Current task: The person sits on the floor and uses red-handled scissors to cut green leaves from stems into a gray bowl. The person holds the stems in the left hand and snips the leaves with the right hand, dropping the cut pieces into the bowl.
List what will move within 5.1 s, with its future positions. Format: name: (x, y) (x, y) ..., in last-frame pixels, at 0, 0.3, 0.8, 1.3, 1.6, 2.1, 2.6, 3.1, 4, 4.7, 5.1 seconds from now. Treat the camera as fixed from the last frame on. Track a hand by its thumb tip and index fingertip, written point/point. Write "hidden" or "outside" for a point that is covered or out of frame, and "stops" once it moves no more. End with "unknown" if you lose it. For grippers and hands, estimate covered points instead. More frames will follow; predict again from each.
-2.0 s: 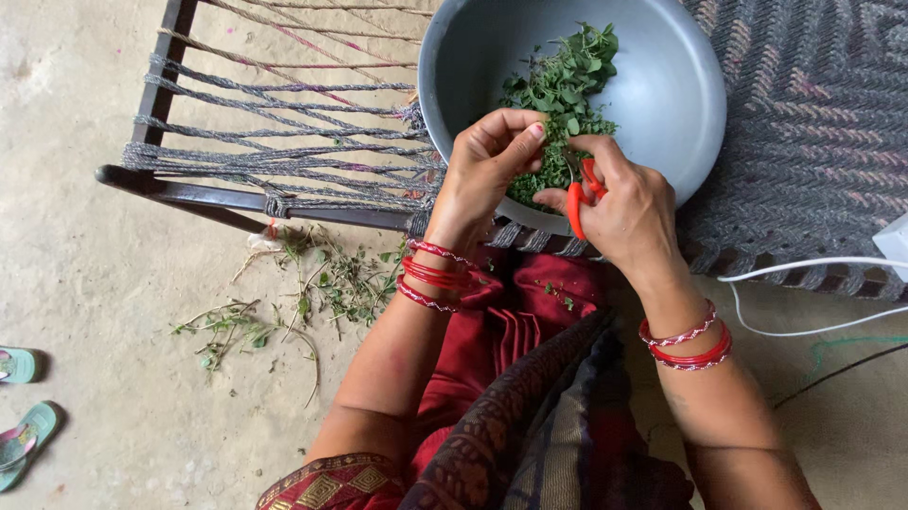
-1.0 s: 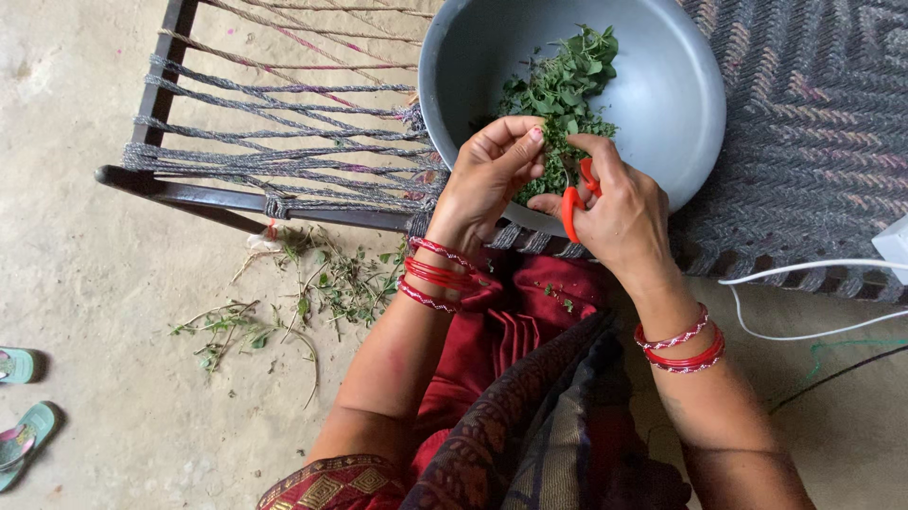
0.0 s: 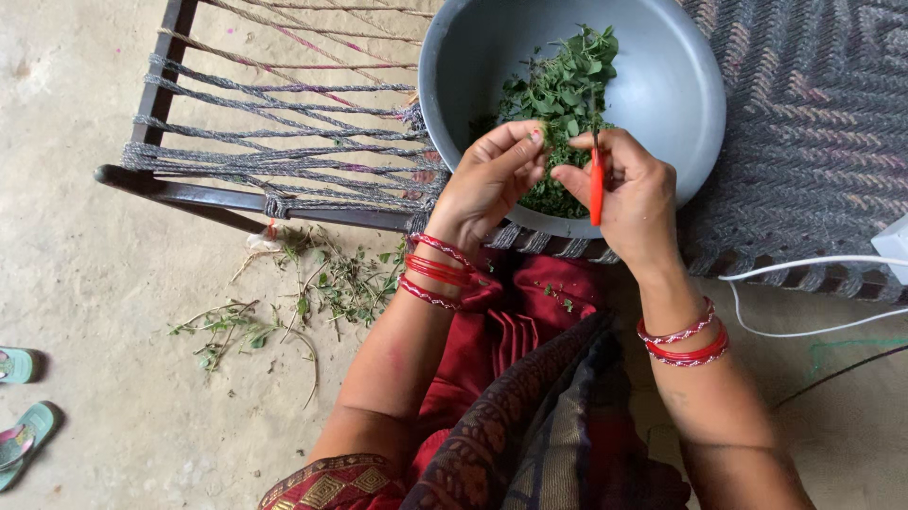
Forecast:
red-handled scissors: (596, 167) (593, 178) (589, 182) (574, 193) stops
left hand: (532, 135)/(543, 133) (552, 151)/(559, 147) (535, 138)/(547, 131) (527, 131)/(538, 124) (534, 136)/(543, 130) (531, 135)/(539, 129) (528, 134)/(537, 127) (532, 138)/(538, 134) (526, 132)/(535, 125) (532, 136)/(539, 133) (523, 132)/(531, 127)
right hand: (556, 171)/(576, 146) (562, 162)/(578, 149) (547, 179)/(579, 144) (530, 208)/(571, 160) (530, 203)/(570, 170) (542, 192)/(578, 184) (527, 206)/(567, 167) (540, 198)/(575, 181) (526, 209)/(565, 167) (540, 193)/(584, 195) (534, 199)/(571, 180)

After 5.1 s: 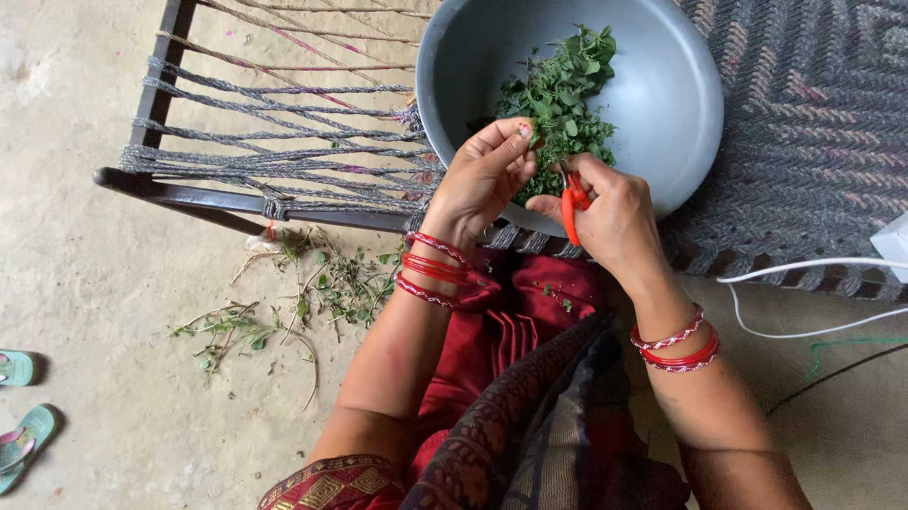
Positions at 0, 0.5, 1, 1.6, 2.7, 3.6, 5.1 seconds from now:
left hand: (521, 133)/(529, 129) (534, 138)/(541, 130) (527, 135)/(538, 129) (540, 144)/(550, 127) (531, 136)/(540, 131) (528, 140)/(535, 134) (525, 138)/(532, 130)
right hand: (532, 200)/(569, 182) (535, 189)/(573, 165) (545, 181)/(573, 150) (538, 185)/(554, 135) (522, 201)/(563, 161) (522, 201)/(560, 169) (524, 205)/(566, 187)

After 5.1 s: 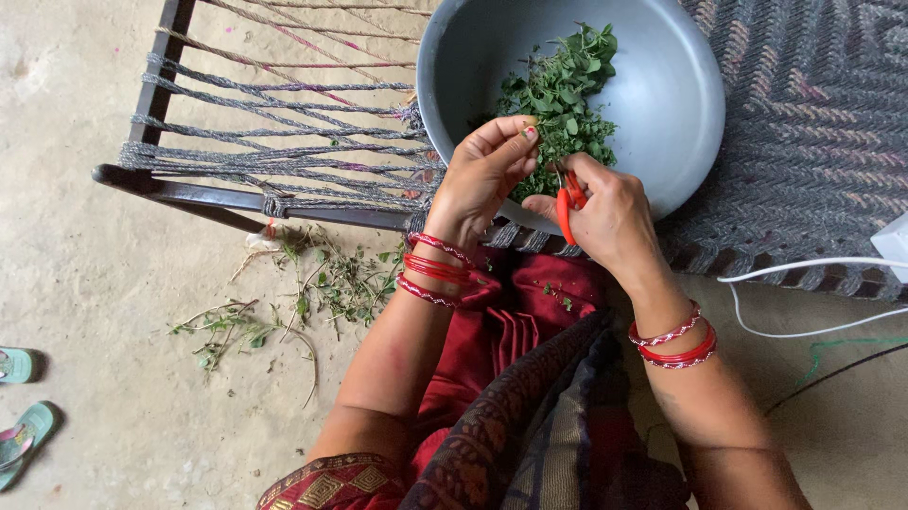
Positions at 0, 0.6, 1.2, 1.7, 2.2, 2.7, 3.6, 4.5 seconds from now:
red-handled scissors: (567, 195) (572, 192) (569, 196) (602, 192) (628, 194) (621, 197) (622, 205) (604, 72)
bunch of leafy green sprigs: (582, 62) (582, 62) (582, 62) (582, 62) (595, 68) (580, 93) (568, 23) (585, 1)
left hand: (526, 134)/(533, 126) (531, 138)/(523, 112) (529, 138)/(523, 116) (522, 123)/(526, 87) (573, 59)/(599, 37) (563, 108)/(575, 76) (570, 22)/(559, 13) outside
right hand: (525, 201)/(568, 183) (537, 193)/(575, 188) (531, 198)/(568, 178) (565, 192)/(598, 166) (591, 193)/(618, 167) (586, 207)/(615, 176) (588, 207)/(615, 178) (577, 59)/(577, 62)

